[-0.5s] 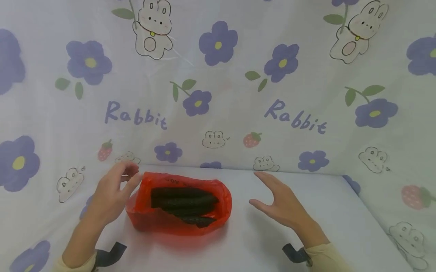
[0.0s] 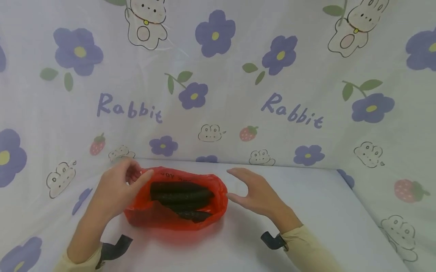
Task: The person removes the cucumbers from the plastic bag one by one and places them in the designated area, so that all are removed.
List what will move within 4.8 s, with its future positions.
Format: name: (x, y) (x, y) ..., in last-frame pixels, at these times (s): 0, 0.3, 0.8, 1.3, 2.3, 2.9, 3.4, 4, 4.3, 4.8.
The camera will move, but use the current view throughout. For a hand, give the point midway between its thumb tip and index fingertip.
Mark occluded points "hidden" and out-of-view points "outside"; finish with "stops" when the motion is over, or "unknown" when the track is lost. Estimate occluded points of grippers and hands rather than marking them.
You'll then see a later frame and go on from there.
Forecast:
left hand: (158, 170) (161, 174) (160, 175) (163, 178) (166, 175) (164, 175) (165, 171) (161, 170) (159, 170) (157, 171)
right hand: (229, 179) (225, 180) (211, 185) (198, 189) (200, 190) (199, 191) (197, 187) (202, 181) (208, 178) (222, 177)

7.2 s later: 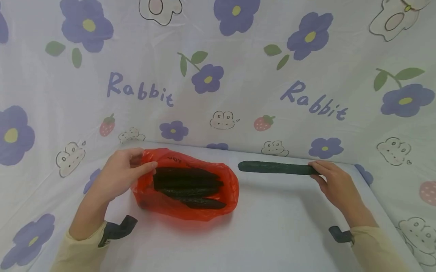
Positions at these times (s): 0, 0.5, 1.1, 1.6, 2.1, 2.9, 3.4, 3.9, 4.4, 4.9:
dark green cucumber: (281, 168) (280, 176) (281, 181) (280, 184) (277, 179) (276, 181) (269, 180) stops
right hand: (306, 168) (308, 175) (307, 180) (307, 183) (305, 182) (302, 181) (295, 168) (278, 163) (261, 164) (243, 168)

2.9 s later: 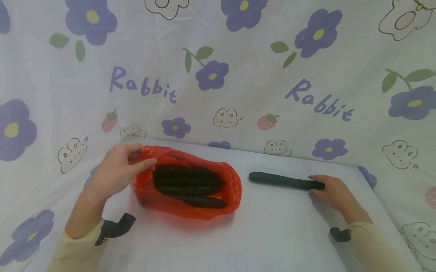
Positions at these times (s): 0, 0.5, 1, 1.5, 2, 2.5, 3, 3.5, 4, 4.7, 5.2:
dark green cucumber: (200, 202) (200, 202) (200, 202) (200, 202) (200, 202) (200, 202) (200, 202) (200, 202) (200, 202) (192, 196) (191, 196)
left hand: (165, 157) (166, 156) (167, 156) (166, 159) (165, 161) (166, 162) (168, 161) (172, 160) (174, 163) (178, 163) (178, 163)
right hand: (305, 180) (299, 167) (283, 162) (267, 164) (248, 168) (232, 173) (221, 177) (207, 182) (202, 190) (207, 195) (211, 195)

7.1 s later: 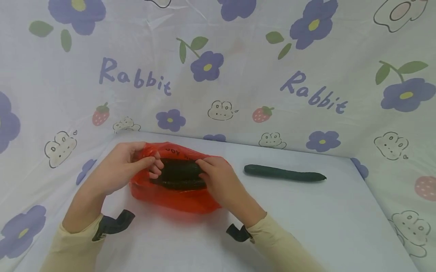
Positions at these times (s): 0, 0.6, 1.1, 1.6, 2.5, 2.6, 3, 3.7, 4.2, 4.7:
dark green cucumber: (182, 168) (190, 163) (204, 162) (227, 159) (267, 162) (271, 162) (286, 168) (297, 174) (297, 178) (294, 184)
right hand: (203, 167) (217, 160) (235, 160) (253, 159) (288, 164) (292, 164) (305, 170) (314, 173) (312, 177) (309, 182)

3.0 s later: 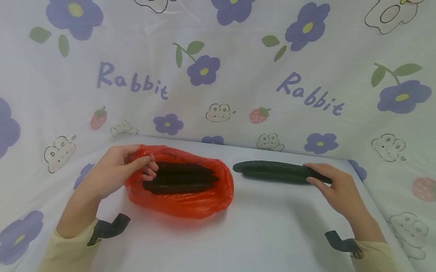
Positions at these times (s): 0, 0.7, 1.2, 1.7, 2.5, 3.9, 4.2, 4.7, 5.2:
dark green cucumber: (283, 168) (303, 161) (302, 167) (298, 175) (293, 178) (291, 176) (291, 177) (284, 178) (284, 178)
right hand: (302, 169) (311, 173) (309, 176) (306, 181) (301, 184) (301, 184) (302, 183) (303, 176) (293, 169)

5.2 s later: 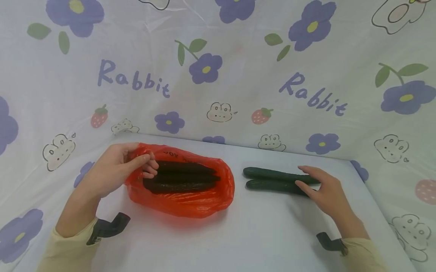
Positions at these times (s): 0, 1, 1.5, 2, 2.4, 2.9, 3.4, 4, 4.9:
right hand: (294, 172) (268, 161) (253, 159) (237, 161) (219, 166) (208, 170) (199, 176) (195, 184) (195, 186)

